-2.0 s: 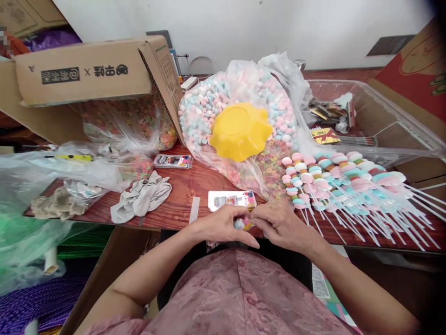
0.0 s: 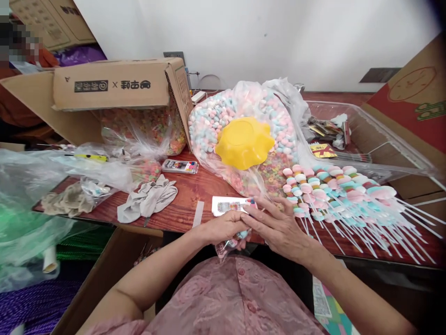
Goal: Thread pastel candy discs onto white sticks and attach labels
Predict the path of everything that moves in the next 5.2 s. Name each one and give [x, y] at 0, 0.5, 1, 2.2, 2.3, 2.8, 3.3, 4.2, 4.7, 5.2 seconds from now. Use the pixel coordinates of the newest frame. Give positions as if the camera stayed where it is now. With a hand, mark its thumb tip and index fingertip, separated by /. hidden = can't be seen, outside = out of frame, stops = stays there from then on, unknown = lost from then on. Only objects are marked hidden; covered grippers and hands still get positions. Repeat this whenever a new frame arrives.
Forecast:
wrapped pastel candy skewer: [236, 242] [237, 246] [238, 251] [226, 219] [229, 224] [245, 235] [243, 234] [243, 238] [251, 229] [235, 261]
gold twist tie: hidden hidden hidden hidden hidden [257, 229] [258, 229] [246, 215] [259, 222] [257, 250]
left hand: [258, 224]/[250, 237] [244, 230]/[242, 236] [251, 249]/[245, 255] [238, 203]/[234, 207] [242, 207]/[239, 212] [256, 214]/[252, 220] [256, 214]/[251, 220] [255, 220]/[252, 227] [263, 226]/[263, 233] [254, 269]/[253, 266]
right hand: [261, 226]/[245, 221] [253, 226]/[254, 236] [258, 242]/[254, 249] [271, 218]/[269, 224] [272, 219]/[270, 225] [259, 229]/[259, 231] [262, 233]/[259, 238] [258, 223]/[252, 217] [262, 227]/[263, 231] [272, 273]/[258, 271]

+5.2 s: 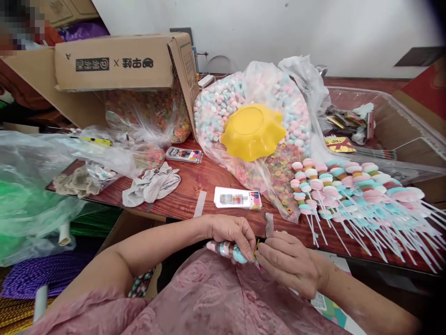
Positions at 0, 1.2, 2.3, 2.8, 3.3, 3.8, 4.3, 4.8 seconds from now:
wrapped pastel candy skewer: [233, 252] [261, 204] hidden hidden hidden hidden hidden hidden
pastel candy skewer: hidden hidden hidden hidden hidden [286, 188] [269, 206] [268, 207]
left hand: [252, 262]/[252, 259] [263, 237]/[260, 240] [182, 241]/[189, 231] [235, 206]/[237, 208] [235, 200]/[237, 204] [232, 200]/[231, 204] stops
right hand: [271, 268]/[257, 265] [270, 202]/[272, 213] [224, 221]/[218, 228] [348, 215]/[340, 213] [324, 200]/[327, 201] [324, 212]/[321, 208] [310, 220]/[300, 217] [319, 222]/[302, 217]

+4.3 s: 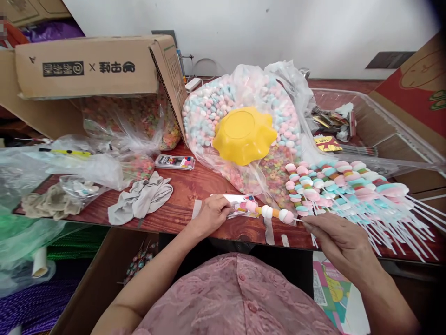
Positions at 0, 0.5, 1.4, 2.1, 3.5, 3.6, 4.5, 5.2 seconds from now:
pastel candy skewer: [268, 212] [267, 214] [249, 212] [250, 214] [239, 221] [240, 221] [246, 233] [256, 232]
clear printed candy wrapper: [235, 206] [235, 206] [232, 207] [235, 214] [239, 222] [239, 222] [249, 235] [261, 234]
left hand: [231, 208]/[230, 212] [232, 209]/[229, 213] [235, 212]/[239, 205] [245, 229]/[236, 214] [244, 233]/[239, 224] [247, 234]/[241, 227] [259, 220]/[248, 234] [255, 216]/[261, 223]
right hand: [310, 225]/[300, 222] [320, 227]/[302, 223] [290, 224]/[276, 221] [293, 218]/[281, 216] [273, 225]/[268, 231] [271, 228]/[265, 233] [260, 214]/[256, 221] [263, 213]/[258, 218]

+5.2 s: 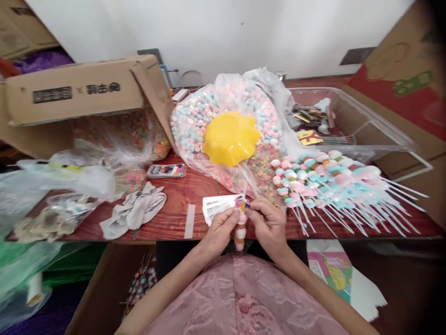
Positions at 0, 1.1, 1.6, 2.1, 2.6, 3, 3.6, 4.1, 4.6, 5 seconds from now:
pastel candy skewer: [241, 226] [217, 247] [204, 240] [194, 234] [202, 228] [208, 224] [217, 217] [238, 227] [231, 235] [236, 227]
clear printed candy wrapper: [241, 226] [217, 247] [204, 240] [194, 234] [202, 228] [208, 224] [217, 217] [238, 227] [231, 235] [236, 227]
gold twist tie: hidden hidden hidden hidden hidden [248, 209] hidden hidden [248, 223] [249, 220]
left hand: [239, 211]/[247, 218] [239, 237]/[230, 246] [218, 228]/[216, 240] [207, 212]/[205, 223] [236, 234]/[234, 244] [230, 213]/[226, 224] [223, 199]/[221, 202] [245, 218]/[246, 224] [245, 221]/[240, 230] [244, 220]/[239, 233]
right hand: [246, 208]/[242, 213] [241, 232]/[239, 234] [244, 227]/[236, 223] [225, 212]/[221, 209] [239, 225]/[242, 235] [281, 207]/[269, 201] [253, 209]/[250, 212] [261, 216]/[257, 222] [252, 227]/[254, 233] [254, 224]/[252, 226]

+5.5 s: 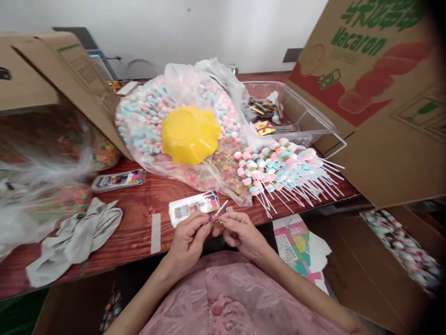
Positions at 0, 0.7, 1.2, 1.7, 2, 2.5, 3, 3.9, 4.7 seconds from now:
pastel candy skewer: [208, 223] [206, 235] [199, 244] [204, 226] [193, 253] [184, 274] [192, 256] [214, 217] [126, 295]
clear printed candy wrapper: [208, 223] [206, 235] [199, 244] [204, 226] [193, 253] [184, 274] [192, 256] [214, 217] [126, 295]
gold twist tie: [218, 221] hidden hidden [205, 218] hidden hidden hidden hidden hidden
left hand: [211, 225]/[218, 231] [213, 220]/[211, 229] [207, 222]/[209, 230] [209, 222]/[211, 231] [214, 240]/[210, 247] [210, 283]/[210, 274] [191, 274]/[191, 266] [203, 212]/[215, 209] [130, 295]/[135, 303]
right hand: [222, 221]/[219, 228] [232, 221]/[226, 223] [210, 223]/[199, 217] [212, 224]/[215, 227] [219, 236]/[221, 243] [223, 270]/[206, 278] [211, 258]/[212, 264] [220, 213]/[215, 214] [209, 249]/[209, 255]

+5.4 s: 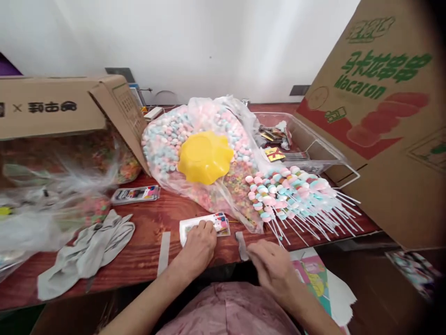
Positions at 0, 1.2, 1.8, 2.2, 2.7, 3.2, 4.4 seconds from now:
pastel candy skewer: hidden [261, 238] [264, 244] [253, 237] [240, 229] [243, 225] [227, 245]
clear printed candy wrapper: [206, 226] [209, 224] [210, 225] [210, 226] [208, 225] [210, 228] [224, 248]
left hand: [207, 237]/[213, 236] [207, 229]/[208, 230] [205, 231]/[208, 233] [204, 228]/[204, 233] [212, 231]/[212, 235] [217, 237]/[217, 243] [246, 260]/[239, 249]
right hand: [255, 253]/[248, 257] [279, 238]/[271, 241] [278, 242]/[273, 246] unknown

